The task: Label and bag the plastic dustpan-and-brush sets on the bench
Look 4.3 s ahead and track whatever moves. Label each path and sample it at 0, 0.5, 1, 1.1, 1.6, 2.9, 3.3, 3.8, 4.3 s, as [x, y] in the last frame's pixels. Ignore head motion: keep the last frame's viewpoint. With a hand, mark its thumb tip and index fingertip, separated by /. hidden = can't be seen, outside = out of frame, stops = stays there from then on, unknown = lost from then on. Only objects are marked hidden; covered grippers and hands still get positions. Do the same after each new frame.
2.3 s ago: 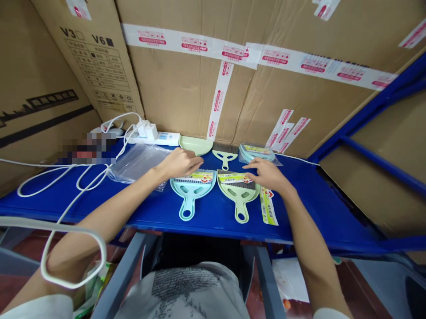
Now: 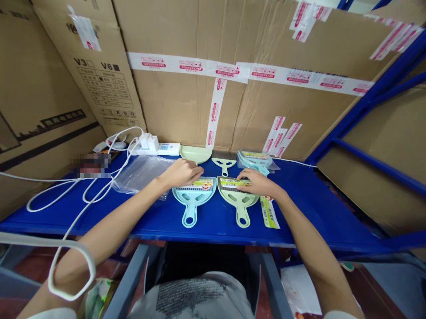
blue dustpan-and-brush set with label: [194, 194] [194, 194] [194, 194] [194, 194] [194, 194] [207, 183] [219, 170] [217, 183] [221, 183]
left hand: [202, 172]/[199, 174] [201, 172]/[199, 174] [200, 170]/[198, 173] [200, 170]/[198, 172] [195, 163]/[193, 165] [188, 141]/[193, 152] [207, 161]/[211, 162] [209, 165]/[212, 168] [208, 160]/[212, 172]
right hand: [237, 187]/[237, 181] [236, 187]/[237, 183] [239, 182]/[240, 179] [240, 180]/[240, 178] [225, 191]/[224, 192] [204, 230]/[209, 226] [207, 206]/[211, 202] [244, 150]/[240, 154] [231, 164]/[227, 167]

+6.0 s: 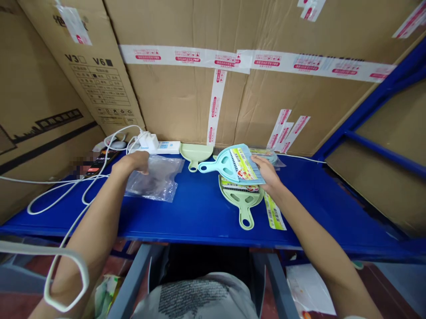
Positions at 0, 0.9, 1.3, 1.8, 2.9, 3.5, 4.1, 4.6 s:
blue dustpan-and-brush set with label: [234, 166] [236, 165] [240, 172] [230, 188] [209, 191] [230, 165] [228, 167] [228, 169]
clear plastic bag: hidden [151, 194] [185, 217] [189, 235] [193, 219] [205, 172] [208, 177] [213, 176]
right hand: [247, 155]/[250, 158] [245, 159]/[248, 152] [247, 163]/[246, 151] [233, 177]/[230, 162] [220, 180]/[222, 166] [239, 162]/[247, 148] [238, 162]/[246, 149] [239, 161]/[241, 153]

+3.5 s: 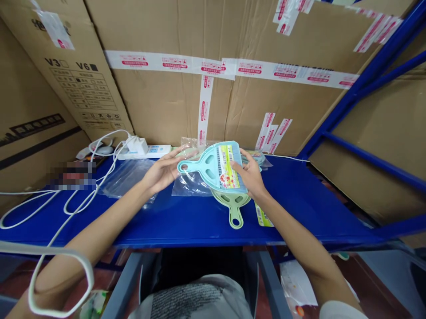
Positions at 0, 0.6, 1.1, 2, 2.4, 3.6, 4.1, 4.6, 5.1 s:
blue dustpan-and-brush set with label: [218, 167] [217, 168] [217, 170] [212, 163] [214, 166] [229, 161] [255, 151] [247, 159] [247, 159]
clear plastic bag: [194, 174] [198, 178] [204, 178] [216, 168] [217, 171] [234, 163] [256, 151] [249, 158] [249, 158]
left hand: [184, 159]/[191, 147] [190, 160]/[198, 157] [189, 161]/[199, 161] [182, 155]/[193, 163] [183, 157]/[194, 165] [190, 157]/[201, 163] [190, 158]/[197, 163] [187, 155]/[195, 163] [187, 157]/[194, 165]
right hand: [227, 163]/[235, 149] [226, 163]/[234, 150] [227, 162]/[230, 155] [240, 158]/[241, 150] [234, 160]/[232, 156] [241, 157]/[243, 147] [253, 143]/[250, 143] [251, 154]/[253, 154] [248, 169]/[246, 161]

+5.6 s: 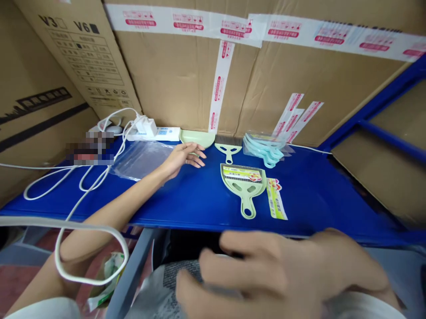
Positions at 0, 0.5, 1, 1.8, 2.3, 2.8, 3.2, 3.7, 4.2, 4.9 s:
green dustpan-and-brush set with label: [244, 183] [244, 183] [226, 193] [222, 192] [225, 162] [236, 149] [237, 149] [240, 147] [240, 156] [217, 192]
clear plastic bag: [142, 160] [142, 160] [142, 160] [142, 160] [153, 166] [158, 166] [158, 167] [155, 168] [186, 203] [197, 222]
left hand: [199, 145]/[203, 150] [201, 145]/[204, 152] [203, 149]/[206, 154] [209, 178]/[210, 173] [182, 138]/[175, 142] [154, 159]/[149, 156] [155, 165]/[149, 159] [159, 149]/[161, 151] [201, 180]/[203, 186] [216, 192]/[220, 196]

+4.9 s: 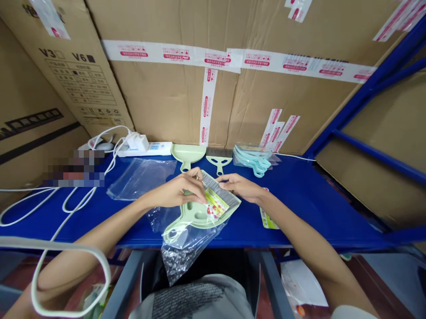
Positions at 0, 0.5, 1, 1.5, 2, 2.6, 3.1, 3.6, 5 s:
green dustpan-and-brush set with label: [206, 204] [192, 207] [211, 166] [210, 164] [213, 169] [213, 169] [239, 158] [257, 150] [252, 151]
clear plastic bag: [186, 237] [178, 233] [198, 171] [201, 170] [205, 173] [219, 173] [242, 158] [257, 149] [253, 150]
left hand: [205, 204]/[209, 207] [201, 193]/[205, 190] [181, 151]/[190, 153] [187, 158]/[193, 153] [188, 160]/[195, 159] [187, 159]/[195, 160] [183, 150]/[196, 157] [189, 156]/[197, 164] [191, 157]/[195, 165]
right hand: [216, 187]/[213, 185] [207, 193]/[207, 190] [227, 166]/[226, 163] [235, 157]/[229, 166] [240, 156]/[232, 162] [235, 160]/[247, 159] unknown

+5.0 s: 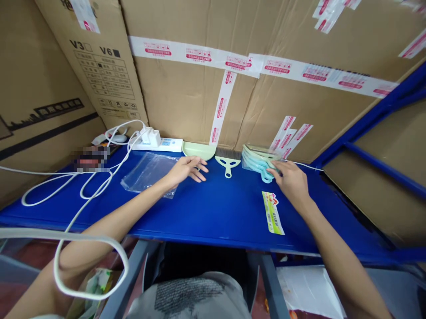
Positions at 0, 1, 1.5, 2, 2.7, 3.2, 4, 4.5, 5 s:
green dustpan: [199, 151] [199, 151] [199, 151] [199, 151] [199, 151] [200, 162] [209, 169] [216, 182] [223, 191]
green hand brush: [228, 161] [228, 161] [228, 161] [228, 161] [228, 161] [228, 164] [255, 151] [235, 172] [228, 176]
left hand: [204, 159]/[206, 166] [196, 154]/[196, 166] [197, 158]/[196, 169] [199, 172]/[197, 172] [201, 174]/[202, 175] [204, 176]/[199, 178] [191, 178]/[197, 163] [196, 184]/[206, 161] [202, 188]/[212, 166]

